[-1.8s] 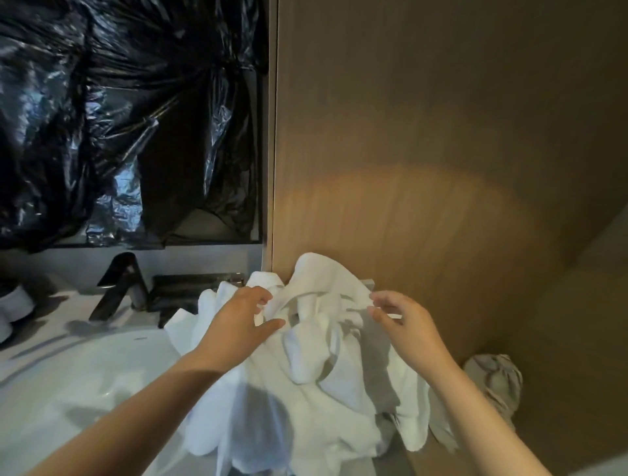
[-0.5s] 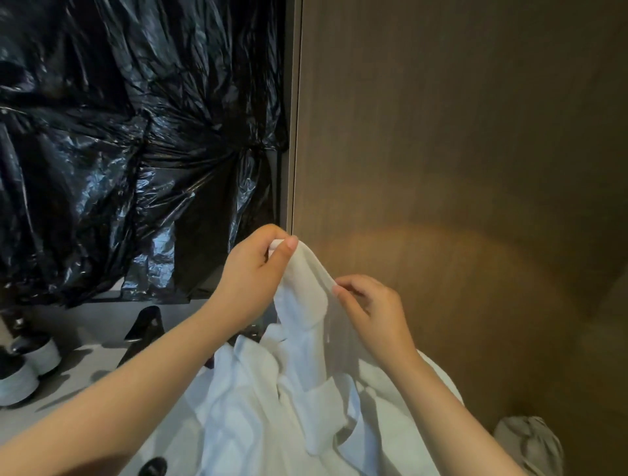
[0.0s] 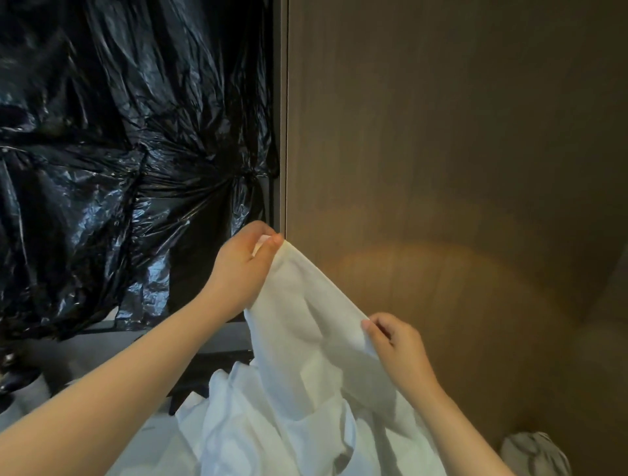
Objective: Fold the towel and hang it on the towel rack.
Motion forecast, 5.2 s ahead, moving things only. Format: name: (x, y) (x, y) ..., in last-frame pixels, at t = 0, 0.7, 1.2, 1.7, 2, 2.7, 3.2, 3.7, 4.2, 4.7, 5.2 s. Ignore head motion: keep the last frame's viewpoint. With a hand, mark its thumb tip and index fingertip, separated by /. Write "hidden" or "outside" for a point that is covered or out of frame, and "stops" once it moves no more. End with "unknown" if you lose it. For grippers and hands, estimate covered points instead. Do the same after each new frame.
white towel: (324, 363) (325, 232) (312, 253) (316, 263) (310, 276) (332, 277) (310, 287) (313, 288) (301, 289) (321, 287) (312, 292)
left hand: (277, 232)/(281, 242) (224, 71)/(219, 85) (312, 112)/(290, 106) (302, 131)/(287, 150) (263, 141)/(255, 149) (296, 152)/(290, 132) (323, 170)/(313, 183) (278, 149)/(282, 152) (255, 157)/(261, 162) (329, 179)/(323, 158) (322, 175)/(315, 180)
right hand: (364, 322)/(369, 343) (400, 112)/(402, 126) (353, 112)/(363, 140) (348, 140)/(363, 165) (382, 186)/(398, 211) (359, 157)/(362, 171) (341, 166)/(348, 179) (372, 202)/(380, 216) (408, 201)/(402, 210) (358, 168)/(354, 177) (363, 200)/(353, 205)

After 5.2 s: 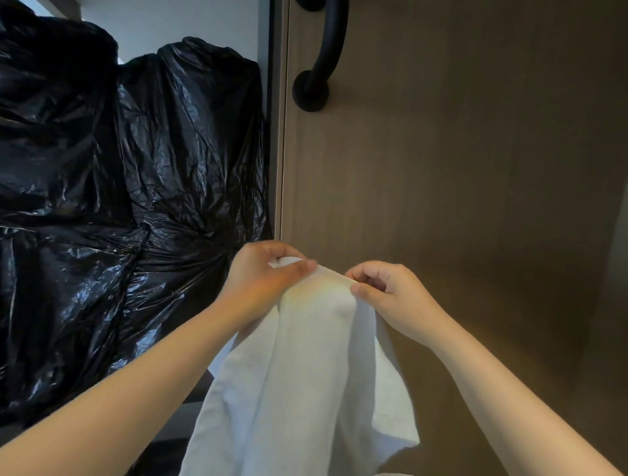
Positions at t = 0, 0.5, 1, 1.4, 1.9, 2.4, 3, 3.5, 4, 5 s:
white towel: (304, 373) (284, 352) (319, 391) (320, 467) outside outside outside outside outside (272, 386)
left hand: (313, 261)/(307, 266) (273, 230)/(267, 238) (307, 261)/(300, 268) (283, 373)/(266, 380) (244, 444)/(252, 461) (250, 451)/(256, 454) (278, 466)/(295, 471) (285, 468)/(295, 471) (255, 405)/(272, 408) (186, 258)/(186, 276)
right hand: (350, 282)/(341, 286) (382, 303)/(375, 313) (384, 283)/(379, 285) (364, 396)/(356, 403) (327, 455)/(320, 422) (322, 430)/(325, 443) (298, 455)/(300, 470) (294, 457)/(294, 468) (304, 427)/(322, 439) (382, 328)/(416, 347)

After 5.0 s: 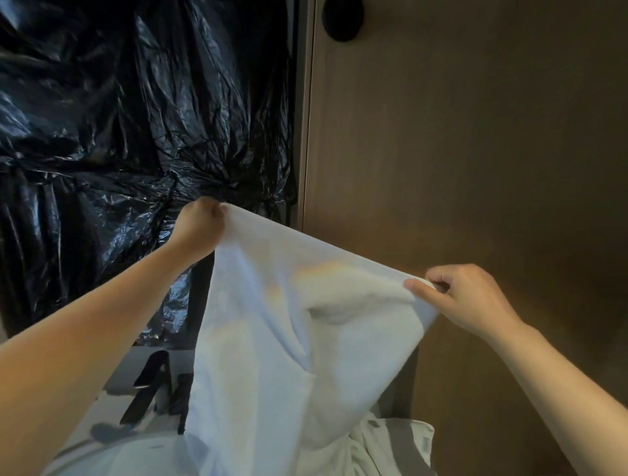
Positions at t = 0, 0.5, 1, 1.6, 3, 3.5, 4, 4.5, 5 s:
white towel: (294, 329) (326, 257) (323, 272) (305, 326) (326, 344) (364, 325) (398, 308) (358, 274) (338, 305)
left hand: (212, 205)/(212, 223) (211, 153)/(214, 170) (214, 136)/(217, 148) (320, 210)/(313, 229) (322, 285)/(316, 302) (310, 298)/(308, 310) (288, 285)/(279, 293) (273, 162)/(268, 169) (300, 182)/(297, 186)
right hand: (408, 281)/(441, 301) (443, 161)/(451, 167) (452, 154)/(454, 164) (352, 229)/(344, 225) (377, 211)/(369, 229) (434, 168)/(422, 184) (482, 154)/(467, 177) (508, 166)/(505, 175) (474, 200)/(492, 196)

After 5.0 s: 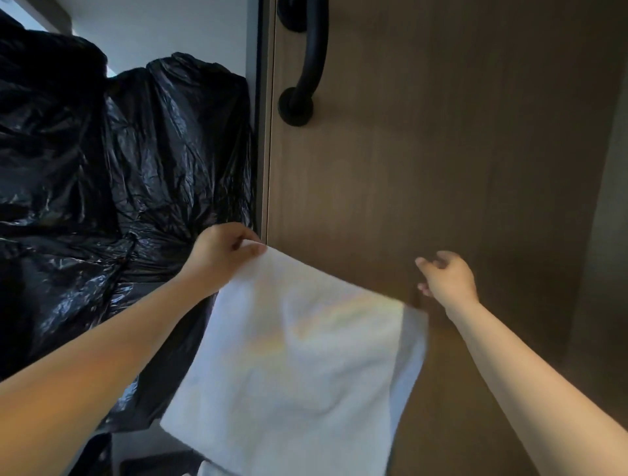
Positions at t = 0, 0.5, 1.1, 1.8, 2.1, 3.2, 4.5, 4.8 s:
white towel: (299, 368) (276, 436) (282, 450) (323, 422) (361, 390) (338, 355) (341, 407) (315, 447)
left hand: (260, 246)/(257, 250) (307, 317)/(304, 310) (287, 355)/(281, 342) (298, 359)/(290, 375) (284, 372)/(267, 394) (234, 245)/(232, 239) (285, 311)/(291, 313) (297, 363)/(302, 356)
right hand: (419, 256)/(434, 252) (317, 342)/(310, 339) (313, 333)/(311, 351) (369, 278)/(364, 285) (408, 235)/(402, 247) (456, 237)/(448, 246) (393, 308)/(391, 324) (344, 365)/(343, 374)

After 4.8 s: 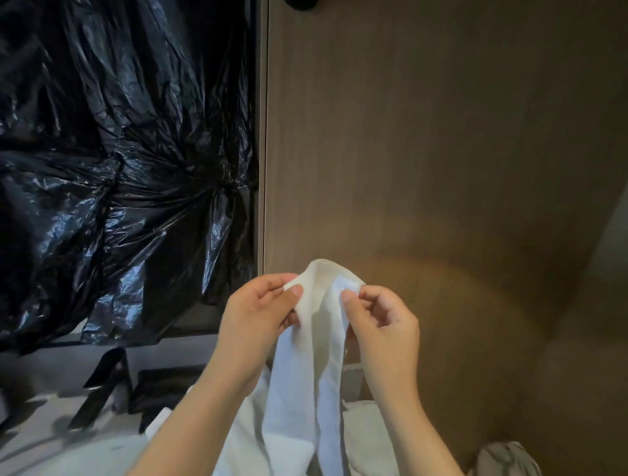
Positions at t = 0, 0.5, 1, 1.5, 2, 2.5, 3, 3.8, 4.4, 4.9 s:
white towel: (312, 368) (290, 399) (282, 413) (284, 410) (284, 392) (303, 328) (291, 304) (232, 372) (230, 422) outside
left hand: (296, 290)/(302, 283) (275, 344)/(279, 327) (264, 356)/(276, 337) (284, 370)/(276, 334) (248, 319)/(247, 288) (235, 227)/(234, 198) (253, 203)/(247, 165) (195, 294)/(237, 297) (202, 353)/(205, 369) (300, 422)/(287, 425)
right hand: (346, 293)/(344, 302) (323, 341)/(311, 336) (290, 347)/(299, 330) (286, 342)/(292, 347) (326, 339)/(338, 351) (357, 217)/(380, 233) (349, 204)/(369, 188) (245, 219)/(266, 244) (342, 313)/(348, 345) (419, 434)/(417, 461)

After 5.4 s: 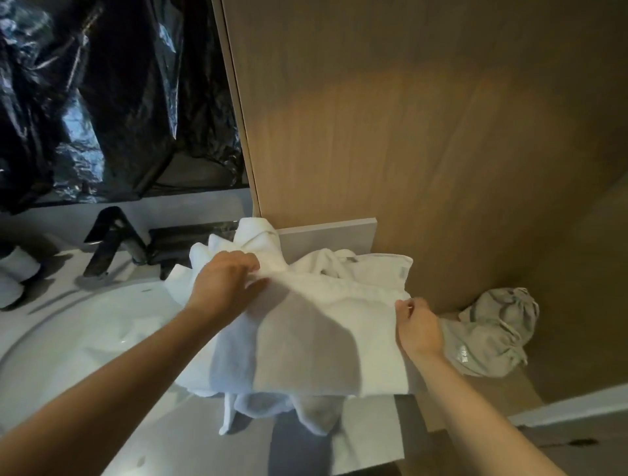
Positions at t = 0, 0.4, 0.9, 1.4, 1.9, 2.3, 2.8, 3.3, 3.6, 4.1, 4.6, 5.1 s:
white towel: (304, 339) (283, 338) (273, 337) (264, 343) (253, 352) (250, 355) (254, 347) (261, 351) (260, 357) (241, 357) (252, 363) (267, 372)
left hand: (267, 273)/(255, 272) (220, 262)/(204, 283) (205, 292)/(190, 319) (197, 329)/(190, 370) (178, 364)/(177, 399) (179, 319)/(201, 330) (179, 285)/(197, 283) (189, 308)/(183, 294) (193, 329)/(200, 348) (171, 354)/(179, 358) (174, 364)/(154, 382) (194, 392)/(173, 417)
right hand: (402, 301)/(404, 311) (305, 279)/(301, 269) (267, 266)/(269, 273) (263, 262)/(269, 278) (240, 279)/(244, 293) (238, 284)/(244, 300) (234, 283)/(235, 288) (232, 279)/(241, 285) (233, 277)/(249, 290) (240, 264)/(255, 285) (224, 293)/(230, 282) (225, 305)/(244, 310)

